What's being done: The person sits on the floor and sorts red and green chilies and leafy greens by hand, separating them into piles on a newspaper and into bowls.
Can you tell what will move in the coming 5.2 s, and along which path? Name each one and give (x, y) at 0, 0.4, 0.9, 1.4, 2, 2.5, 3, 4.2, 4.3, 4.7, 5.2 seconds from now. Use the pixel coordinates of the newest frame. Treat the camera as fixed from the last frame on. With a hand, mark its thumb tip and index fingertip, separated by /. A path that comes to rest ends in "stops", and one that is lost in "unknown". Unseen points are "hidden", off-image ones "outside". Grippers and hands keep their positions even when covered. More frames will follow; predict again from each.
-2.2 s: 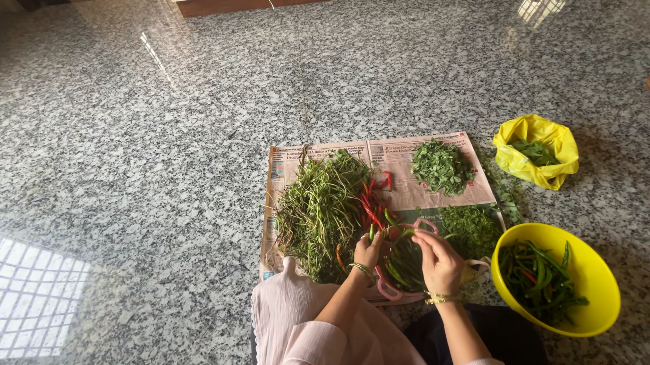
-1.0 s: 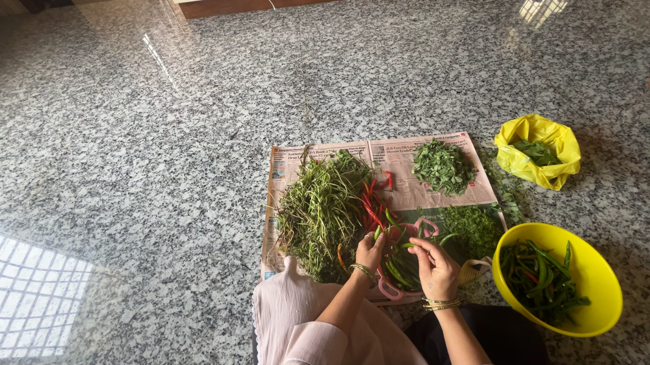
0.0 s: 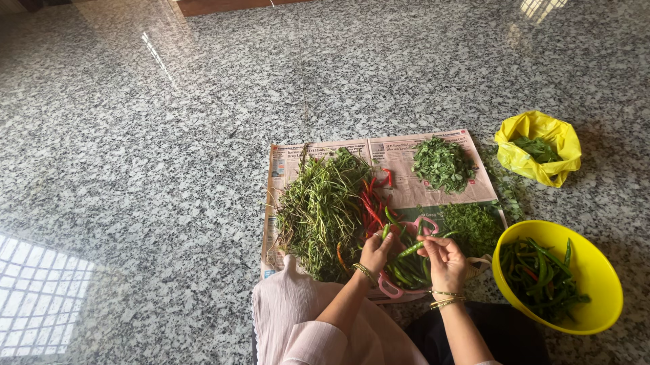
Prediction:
bunch of green chilies: (385, 235) (398, 246) (398, 246) (399, 247) (398, 247) (395, 248) (394, 250) (374, 244) (375, 247) (370, 259) (380, 274)
left hand: (390, 236)/(396, 234) (405, 249)/(410, 250) (406, 249)/(405, 253) (405, 249)/(406, 253) (405, 250)/(405, 254) (405, 250)/(400, 247) (403, 251)/(406, 257) (348, 228)/(377, 224) (345, 230)/(377, 226) (362, 243)/(376, 243) (396, 281)/(386, 265)
right hand: (427, 242)/(427, 238) (420, 244)/(421, 242) (414, 246)/(415, 244) (413, 247)/(414, 244) (413, 247)/(414, 245) (414, 248)/(417, 248) (425, 251)/(421, 254) (391, 266)/(393, 259) (393, 264)/(395, 257) (412, 258)/(410, 250) (404, 264)/(404, 264)

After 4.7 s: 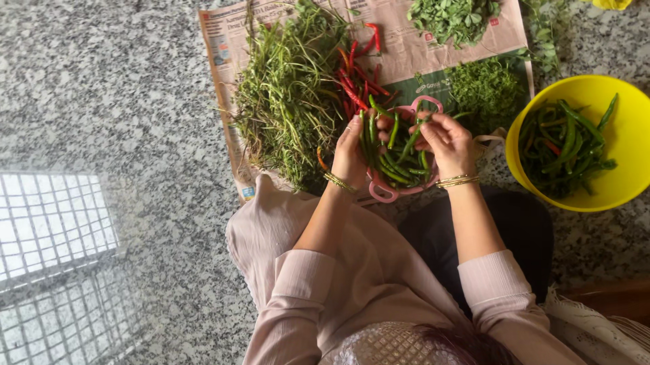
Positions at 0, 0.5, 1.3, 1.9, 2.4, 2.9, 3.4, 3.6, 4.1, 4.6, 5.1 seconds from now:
bunch of green chilies: (368, 137) (381, 153) (350, 140) (335, 139) (383, 165) (409, 141) hidden hidden hidden hidden hidden
left hand: (355, 119)/(375, 113) (401, 159)/(389, 140) (356, 134)/(364, 129) (341, 133)/(347, 130) (374, 143)/(387, 138) (370, 138)/(392, 128) (356, 136)/(367, 125) (360, 135)/(370, 124) (388, 138)/(408, 152) (414, 167)/(407, 157) (402, 157)/(399, 147)
right hand: (423, 127)/(421, 116) (413, 136)/(413, 135) (401, 145)/(408, 122) (398, 148)/(398, 141) (398, 145)/(399, 129) (416, 151)/(421, 119) (546, 134)/(594, 108) (458, 141)/(481, 110) (407, 169)/(402, 167) (427, 151)/(428, 143) (417, 149)/(412, 153)

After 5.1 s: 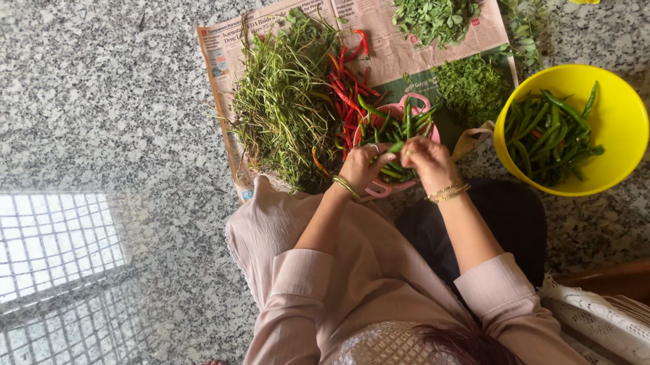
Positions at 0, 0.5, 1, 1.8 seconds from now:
green chili: (393, 149) (310, 117) (342, 121) (366, 126)
left hand: (391, 153)/(388, 144) (313, 124)/(325, 117) (341, 127)/(354, 128) (368, 133)/(375, 129)
right hand: (405, 144)/(401, 149) (378, 146)/(380, 122) (396, 145)/(405, 129) (373, 161)/(373, 154)

